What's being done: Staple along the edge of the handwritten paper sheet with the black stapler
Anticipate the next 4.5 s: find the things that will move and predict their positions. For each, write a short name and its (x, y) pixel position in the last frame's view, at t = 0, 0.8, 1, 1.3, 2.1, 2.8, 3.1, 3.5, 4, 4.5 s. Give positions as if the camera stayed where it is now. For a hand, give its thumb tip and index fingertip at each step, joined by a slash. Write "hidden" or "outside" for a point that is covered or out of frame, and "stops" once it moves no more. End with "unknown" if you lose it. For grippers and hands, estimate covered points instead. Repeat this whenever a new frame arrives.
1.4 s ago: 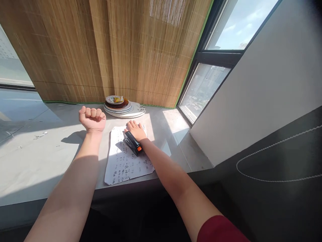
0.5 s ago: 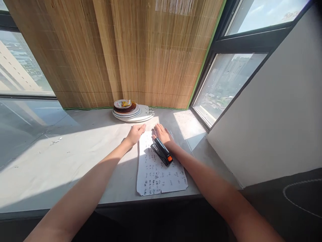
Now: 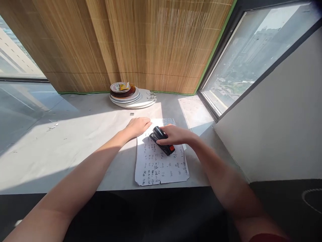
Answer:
black stapler: (163, 141) (161, 133) (160, 133) (160, 133) (165, 116) (163, 119) (158, 137) stops
small strip of staples: hidden hidden hidden hidden hidden hidden (147, 116) (153, 122) (161, 118) (179, 114)
left hand: (151, 123)/(146, 128) (149, 119)/(142, 124) (149, 118)/(142, 124) (149, 116)/(142, 123) (146, 113)/(145, 117) (145, 115)/(149, 109) (148, 117)/(151, 113) (156, 122)/(155, 117) (151, 113)/(148, 116) (134, 118)/(135, 116)
right hand: (157, 143)/(164, 138) (171, 134)/(181, 127) (172, 135)/(183, 127) (173, 135)/(182, 126) (165, 121)/(159, 114) (161, 126)/(159, 122) (159, 143)/(158, 138) (156, 125)/(154, 120) (161, 118)/(163, 119) (180, 114)/(180, 114)

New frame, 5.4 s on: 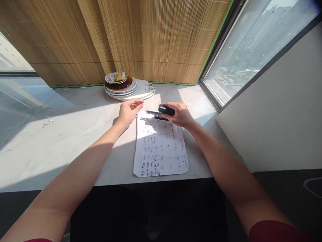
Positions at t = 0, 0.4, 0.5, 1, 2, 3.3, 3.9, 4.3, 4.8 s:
black stapler: (165, 112) (163, 115) (164, 115) (169, 115) (175, 112) (170, 113) (168, 114) (175, 111) (157, 113)
handwritten paper sheets: (159, 145) (159, 145) (159, 145) (159, 145) (144, 151) stops
small strip of staples: (141, 103) (149, 116) (149, 115) hidden hidden hidden hidden hidden hidden
left hand: (145, 106)/(145, 103) (151, 118)/(152, 115) (151, 119)/(152, 116) (152, 121)/(155, 110) (156, 126)/(161, 120) (158, 126)/(165, 124) (157, 126)/(162, 126) (157, 126)/(165, 120) (140, 103)/(145, 103)
right hand: (161, 116)/(159, 109) (160, 119)/(159, 114) (160, 119)/(159, 114) (163, 121)/(163, 114) (169, 115)/(169, 109) (165, 114)/(164, 115) (165, 116)/(162, 116) (176, 116)/(178, 112) (155, 118)/(155, 115)

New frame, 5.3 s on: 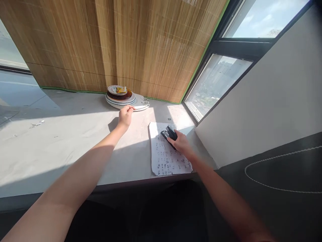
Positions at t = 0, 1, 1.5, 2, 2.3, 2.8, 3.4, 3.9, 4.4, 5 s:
black stapler: (170, 136) (156, 136) (156, 136) (156, 136) (156, 136) (153, 127) (155, 129) (155, 129) (160, 119) (159, 115)
left hand: (132, 110)/(134, 112) (96, 99)/(96, 109) (94, 98)/(94, 109) unknown
right hand: (166, 136)/(170, 136) (145, 123)/(147, 117) (124, 123)/(129, 113) (157, 124)/(158, 118) (159, 119)/(158, 119) (154, 130)/(150, 126) (165, 127)/(167, 123) (161, 123)/(162, 122) (158, 122)/(155, 117) (161, 119)/(155, 115)

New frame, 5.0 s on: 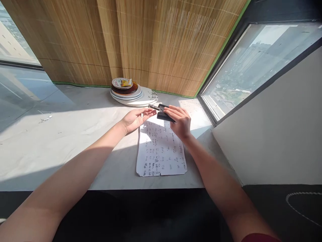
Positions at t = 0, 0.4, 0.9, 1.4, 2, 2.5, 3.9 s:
black stapler: (166, 113) (161, 131) (161, 133) (161, 133) (161, 133) (161, 133) (166, 123)
small strip of staples: hidden hidden hidden (153, 119) (159, 112) hidden hidden
small strip of staples: (132, 112) (132, 112) (132, 112) (132, 112) (132, 112) hidden (152, 120)
left hand: (145, 111)/(152, 107) (148, 109)/(150, 107) (157, 117)/(159, 112) (158, 116)/(160, 114) (150, 106)/(152, 111) (135, 116)/(137, 115) (156, 121)/(155, 118)
right hand: (168, 117)/(162, 113) (158, 136)/(158, 131) (164, 123)/(152, 123) (159, 126)/(150, 124) (166, 120)/(157, 113) (182, 120)/(180, 115) (165, 127)/(167, 125)

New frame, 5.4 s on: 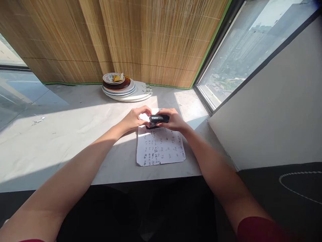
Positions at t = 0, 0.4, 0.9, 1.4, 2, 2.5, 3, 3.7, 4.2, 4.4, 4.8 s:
black stapler: (158, 120) (165, 109) (172, 110) (167, 114) (165, 115) (164, 115) (163, 115) (161, 118) (172, 107) (152, 119) (169, 131)
handwritten paper sheets: (160, 139) (160, 139) (140, 146) (141, 152) stops
left hand: (150, 124)/(151, 117) (151, 121)/(151, 117) (153, 128)/(156, 126) (154, 130)/(161, 124) (154, 130)/(159, 126) (154, 130)/(159, 126) (154, 130)/(159, 127) (154, 129)/(160, 125) (151, 116)/(155, 114) (130, 94)/(133, 105) (112, 85)/(116, 103)
right hand: (157, 124)/(157, 119) (162, 112)/(163, 109) (170, 112)/(170, 107) (166, 116)/(164, 112) (162, 112)/(158, 110) (161, 113)/(158, 112) (160, 114)/(159, 115) (161, 117)/(161, 118) (171, 108)/(174, 108) (152, 119)/(154, 118) (165, 130)/(168, 127)

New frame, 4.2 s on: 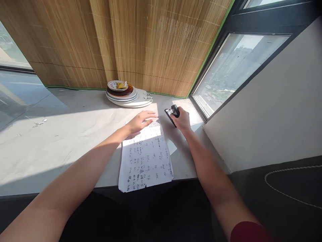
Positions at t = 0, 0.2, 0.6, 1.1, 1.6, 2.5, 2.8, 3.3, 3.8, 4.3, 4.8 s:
black stapler: (173, 114) (156, 124) (170, 136) (173, 135) (173, 135) (173, 135) (173, 135) (157, 135) (156, 129) stops
left hand: (153, 122)/(156, 120) (135, 102)/(137, 111) (120, 93)/(121, 109) (122, 96)/(118, 110) (124, 100)/(117, 110) (121, 97)/(113, 109) (147, 119)/(137, 124) (146, 126)/(141, 130) (146, 122)/(140, 127) (143, 113)/(137, 119) (141, 112)/(136, 119)
right hand: (171, 115)/(173, 115) (154, 125)/(156, 124) (165, 135)/(168, 133) (171, 121)/(173, 118) (166, 118)/(172, 112) (127, 123)/(134, 112) (148, 122)/(153, 115) (151, 132)/(156, 130) (157, 129)/(153, 126) (166, 131)/(172, 126) (162, 128)/(166, 125)

